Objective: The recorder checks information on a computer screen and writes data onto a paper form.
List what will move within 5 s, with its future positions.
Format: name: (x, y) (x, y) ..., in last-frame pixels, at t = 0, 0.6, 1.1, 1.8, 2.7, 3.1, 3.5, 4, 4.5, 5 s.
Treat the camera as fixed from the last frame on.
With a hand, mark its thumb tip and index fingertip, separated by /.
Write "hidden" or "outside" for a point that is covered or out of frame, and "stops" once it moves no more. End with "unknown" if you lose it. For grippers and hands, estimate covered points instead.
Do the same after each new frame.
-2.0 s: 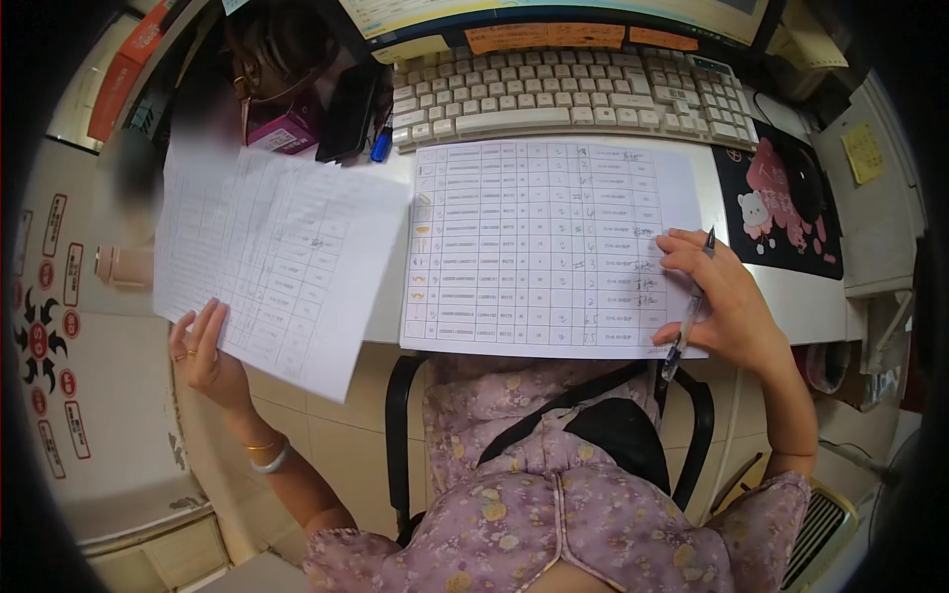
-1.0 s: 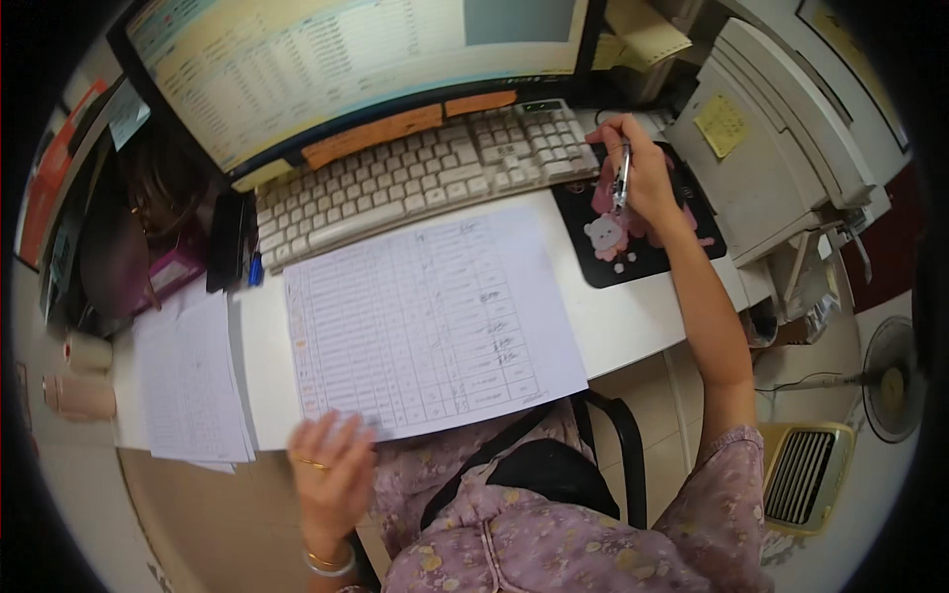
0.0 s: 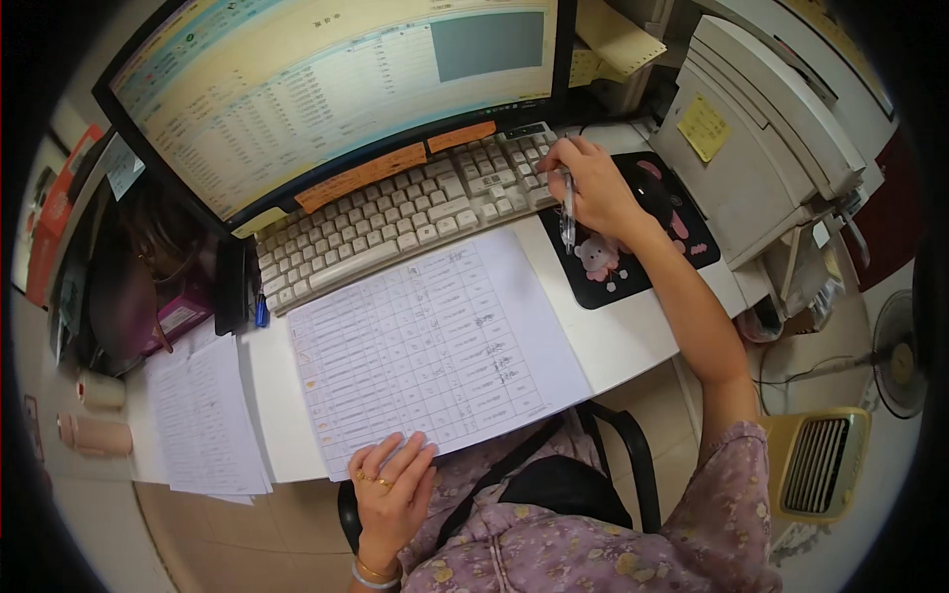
black and clear pen: (568, 208) (579, 229) (582, 231) (589, 225) (602, 198) (590, 212) (554, 222) (577, 229) (580, 240) (585, 233)
right hand: (551, 179)/(549, 167) (550, 193)/(548, 182) (553, 190)/(552, 183) (555, 185)/(551, 179) (574, 163)/(576, 156) (566, 177)/(571, 169) (520, 203)/(521, 188) (541, 206)/(544, 195) (543, 204)/(549, 196) (544, 196)/(549, 188)

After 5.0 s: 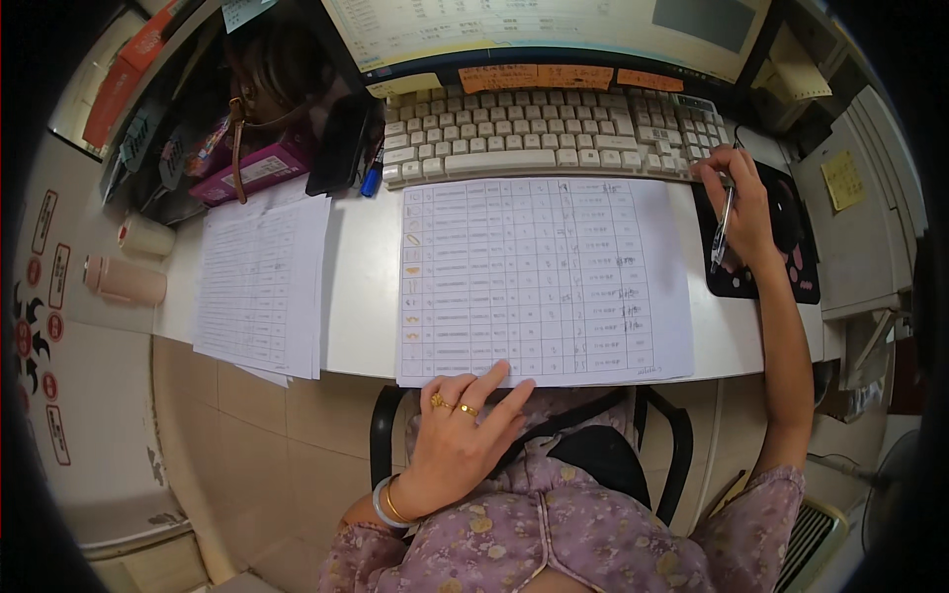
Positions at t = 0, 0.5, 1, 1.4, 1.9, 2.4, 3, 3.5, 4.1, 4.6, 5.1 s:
black and clear pen: (724, 222) (752, 202) (738, 199) (631, 168) (719, 202) (704, 216) (717, 215) (722, 213) stops
left hand: (510, 423)/(525, 388) (494, 422)/(504, 383) (498, 416)/(502, 379) (496, 415)/(502, 380) (498, 415)/(506, 380) (502, 415)/(509, 378) (512, 417)/(518, 380) (509, 417)/(518, 377) (505, 417)/(516, 380) (516, 412)/(521, 357) (526, 407)/(523, 345)
right hand: (699, 171)/(704, 166) (737, 154)/(737, 158) (727, 155)/(730, 152) (615, 143)/(618, 131) (711, 160)/(717, 156) (685, 166)/(693, 155) (699, 172)/(707, 167) stops

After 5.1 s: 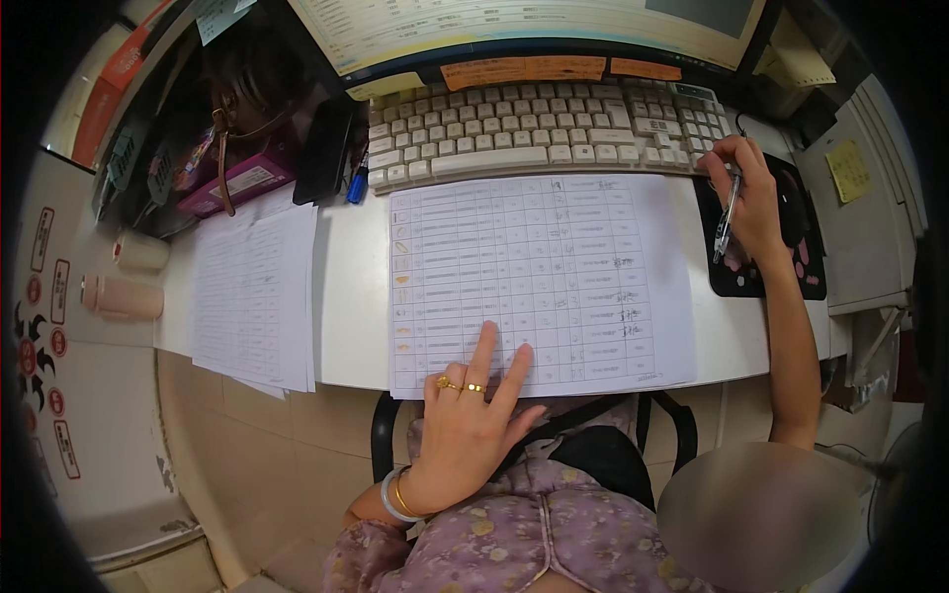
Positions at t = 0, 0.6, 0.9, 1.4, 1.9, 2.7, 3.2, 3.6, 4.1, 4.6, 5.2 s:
black and clear pen: (728, 213) (751, 206) (745, 192) (706, 212) (724, 212) (726, 212) (727, 211) (725, 203) (711, 208) (723, 209) (723, 212)
left hand: (526, 412)/(520, 351) (520, 403)/(516, 341) (510, 402)/(504, 346) (515, 399)/(507, 343) (519, 395)/(512, 339) (522, 402)/(518, 340) (535, 396)/(511, 327) (522, 392)/(501, 330) (526, 389)/(506, 328) stops
right hand: (704, 159)/(710, 154) (728, 147)/(730, 151) (730, 141)/(733, 145) (680, 162)/(684, 150) (701, 161)/(709, 155) (702, 157)/(709, 154) (703, 157)/(708, 152) (706, 148)/(706, 142) (682, 160)/(687, 150) (699, 160)/(704, 159) (701, 157)/(706, 157)

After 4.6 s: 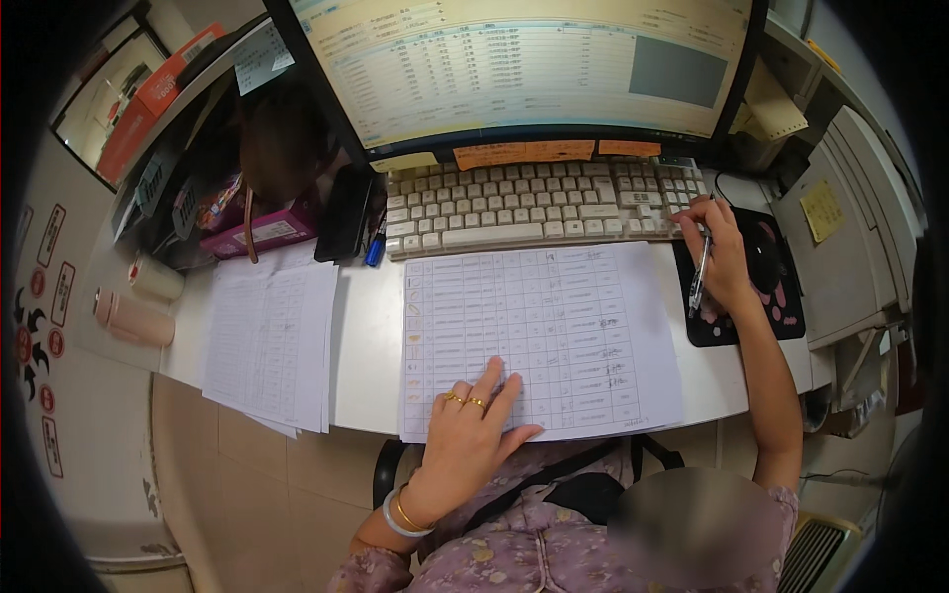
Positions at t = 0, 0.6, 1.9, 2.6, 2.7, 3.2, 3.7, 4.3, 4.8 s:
black and clear pen: (701, 267) (701, 270) (728, 282) (644, 298) (632, 309) (635, 297) (683, 288) (721, 270) (708, 273)
right hand: (678, 224)/(684, 222) (680, 221)/(685, 220) (669, 230)/(660, 232) (575, 303)/(589, 308) (565, 321)/(582, 324) (571, 305)/(587, 317) (624, 247)/(613, 274) (680, 212)/(673, 226) (664, 231)/(663, 235)

